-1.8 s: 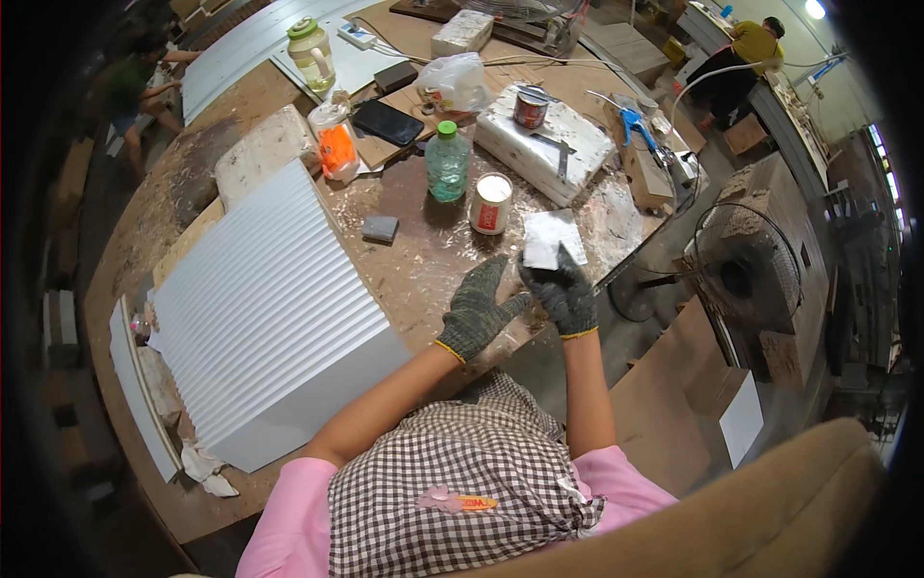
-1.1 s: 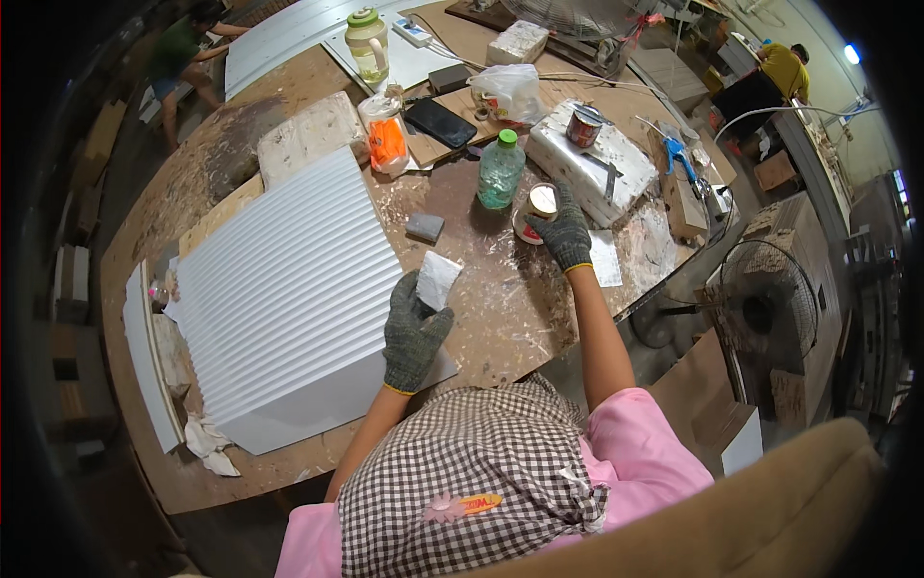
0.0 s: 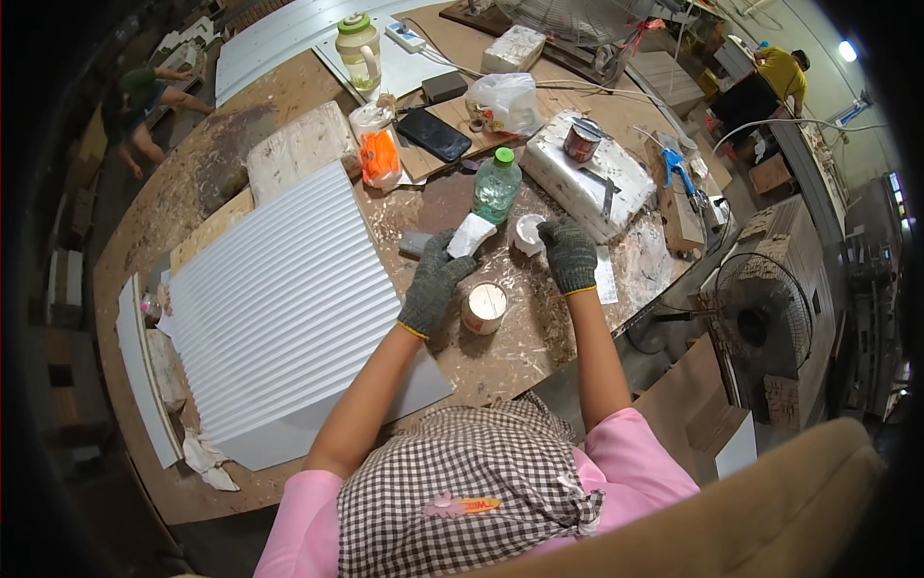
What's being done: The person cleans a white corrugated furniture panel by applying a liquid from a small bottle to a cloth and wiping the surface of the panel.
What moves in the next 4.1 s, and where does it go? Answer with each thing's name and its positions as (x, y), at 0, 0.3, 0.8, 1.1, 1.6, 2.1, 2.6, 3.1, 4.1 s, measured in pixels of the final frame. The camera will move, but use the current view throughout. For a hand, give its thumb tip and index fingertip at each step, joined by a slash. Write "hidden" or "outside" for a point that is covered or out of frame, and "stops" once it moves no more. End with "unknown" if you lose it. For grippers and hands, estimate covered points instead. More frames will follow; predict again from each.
small white-faced sponge pad: (471, 236) (479, 233) (497, 233) (514, 232) (490, 226) (488, 231) (472, 232) (470, 245) (476, 259)
small white applicator stick: hidden hidden hidden (533, 239) (548, 238) (530, 231) (510, 241) (515, 237) (505, 256)
left hand: (473, 262)/(467, 236) (481, 258)/(471, 230) (498, 254)/(493, 227) (521, 252)/(515, 228) (494, 250)/(483, 216) (491, 253)/(481, 215) (478, 260)/(466, 216) (473, 275)/(461, 225) (471, 288)/(462, 232)
right hand: (545, 235)/(542, 231) (541, 241)/(536, 237) (536, 234)/(535, 227) (531, 241)/(534, 231) (571, 235)/(565, 237) (553, 239)/(551, 233) (538, 262)/(538, 248) (537, 252)/(534, 245) (532, 261)/(532, 253)

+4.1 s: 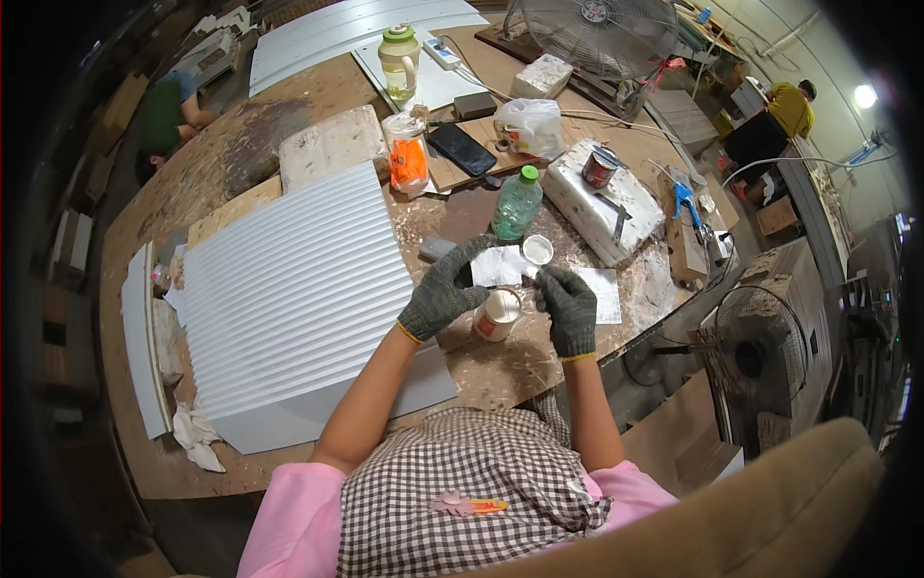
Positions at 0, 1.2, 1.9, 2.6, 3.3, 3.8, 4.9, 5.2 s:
small white-faced sponge pad: (497, 266) (447, 343) (458, 354) (607, 280) (324, 331) (286, 344) (319, 325) (316, 338)
white can with red label: (497, 315) (539, 247) (535, 253) stops
left hand: (489, 292)/(486, 240) (446, 370)/(432, 325) (460, 388)/(447, 344) (393, 431)/(388, 399) (244, 385)/(232, 367) stops
right hand: (548, 275)/(548, 267) (540, 246)/(556, 206) (462, 376)/(457, 334) (604, 285)/(617, 277) (336, 339)/(330, 324) (301, 349)/(294, 337) (317, 327)/(324, 325) (315, 343)/(318, 340)

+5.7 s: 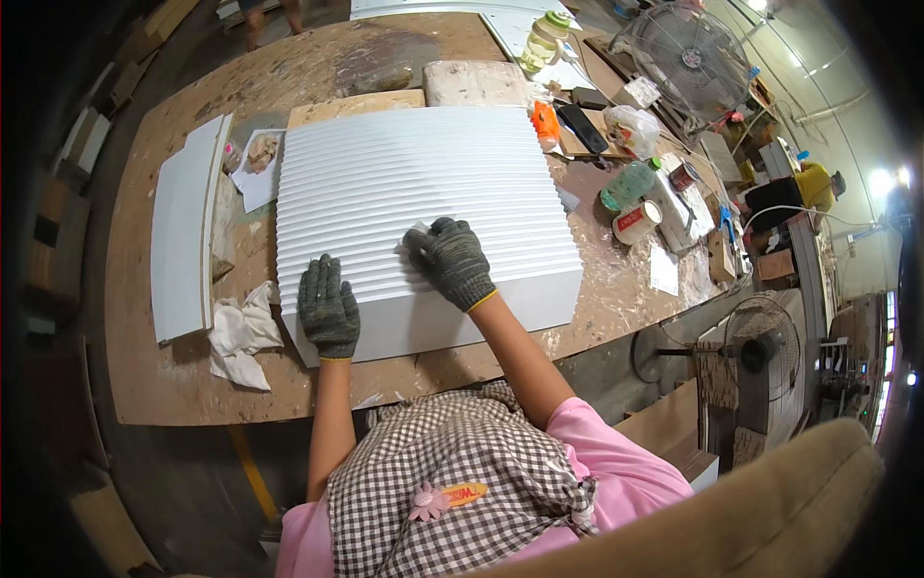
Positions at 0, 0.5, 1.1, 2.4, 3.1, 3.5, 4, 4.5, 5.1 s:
small white-faced sponge pad: (416, 236) (459, 206) (473, 176) (545, 141) (532, 120) (465, 118) (447, 130) (402, 142) (310, 160)
right hand: (432, 245)/(427, 235) (471, 217)/(469, 204) (469, 179)/(469, 172) (538, 139)/(545, 136) (519, 118)/(527, 116) (461, 123)/(463, 123) (440, 135)/(447, 134) (404, 140)/(407, 144) (312, 168)/(314, 164)

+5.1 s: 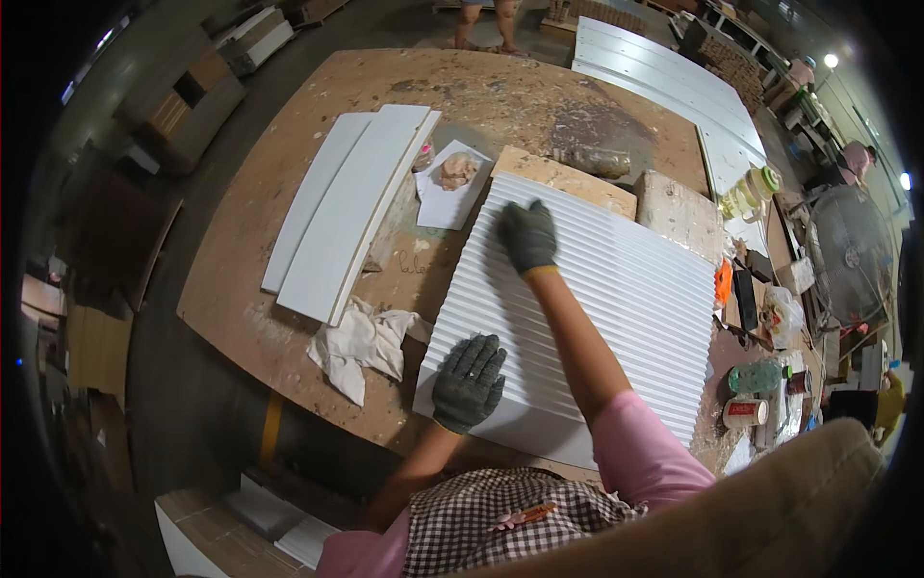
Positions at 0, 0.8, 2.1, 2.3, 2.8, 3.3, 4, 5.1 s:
small white-faced sponge pad: (510, 212) (466, 273) (551, 340) (626, 356) (561, 344) (493, 306) (467, 300) (538, 361)
left hand: (499, 376)/(499, 350) (458, 365)/(426, 340) (446, 359)/(423, 334) (451, 357)/(423, 332) (450, 359)/(423, 336) (450, 357)/(423, 335) (452, 357)/(425, 335) (460, 372)/(416, 333)
right hand: (508, 222)/(511, 219) (469, 285)/(472, 279) (550, 358)/(550, 345) (622, 374)/(618, 354) (576, 365)/(556, 351) (506, 325)/(491, 315) (488, 316)/(468, 305) (535, 376)/(538, 370)

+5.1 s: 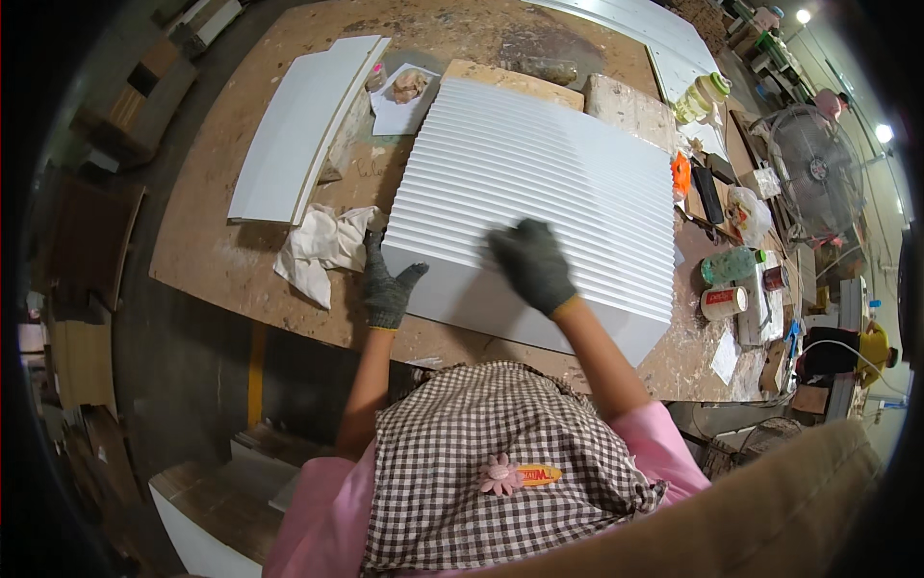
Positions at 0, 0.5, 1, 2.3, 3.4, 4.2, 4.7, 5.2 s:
small white-faced sponge pad: (498, 236) (505, 256) (520, 248) (542, 215) (572, 242) (661, 294) (530, 222) (690, 290)
right hand: (497, 251)/(499, 245) (493, 264)/(502, 254) (520, 258)/(523, 249) (557, 235)/(540, 224) (574, 260)/(563, 249) (658, 296)/(660, 289) (532, 232)/(530, 227) (683, 287)/(691, 287)

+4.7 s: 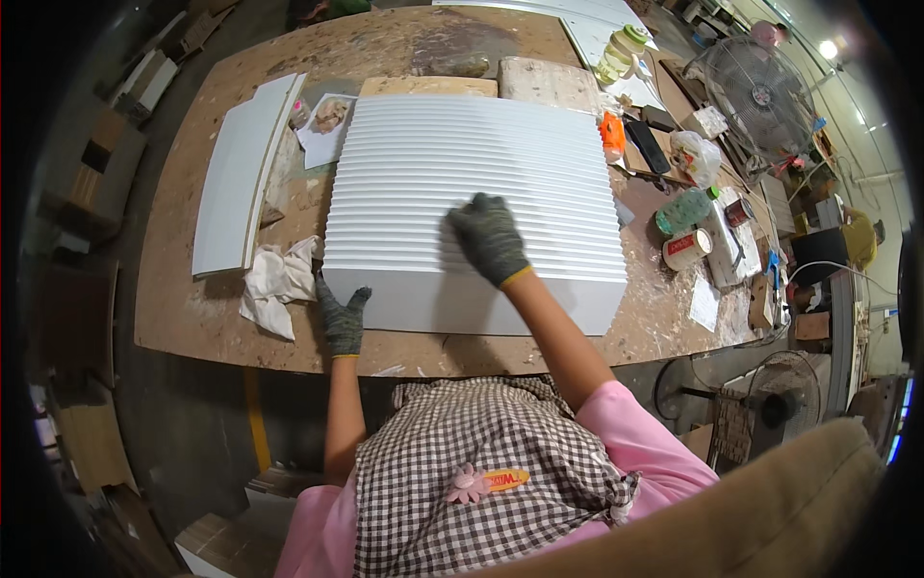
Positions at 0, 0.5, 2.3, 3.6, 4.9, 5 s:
small white-faced sponge pad: (459, 215) (644, 245) (623, 228) (552, 222) (585, 250) (633, 258)
right hand: (463, 224)/(460, 219) (637, 244)/(645, 242) (615, 234)/(617, 226) (562, 242)/(548, 230) (578, 249)/(581, 245) (632, 251)/(638, 249)

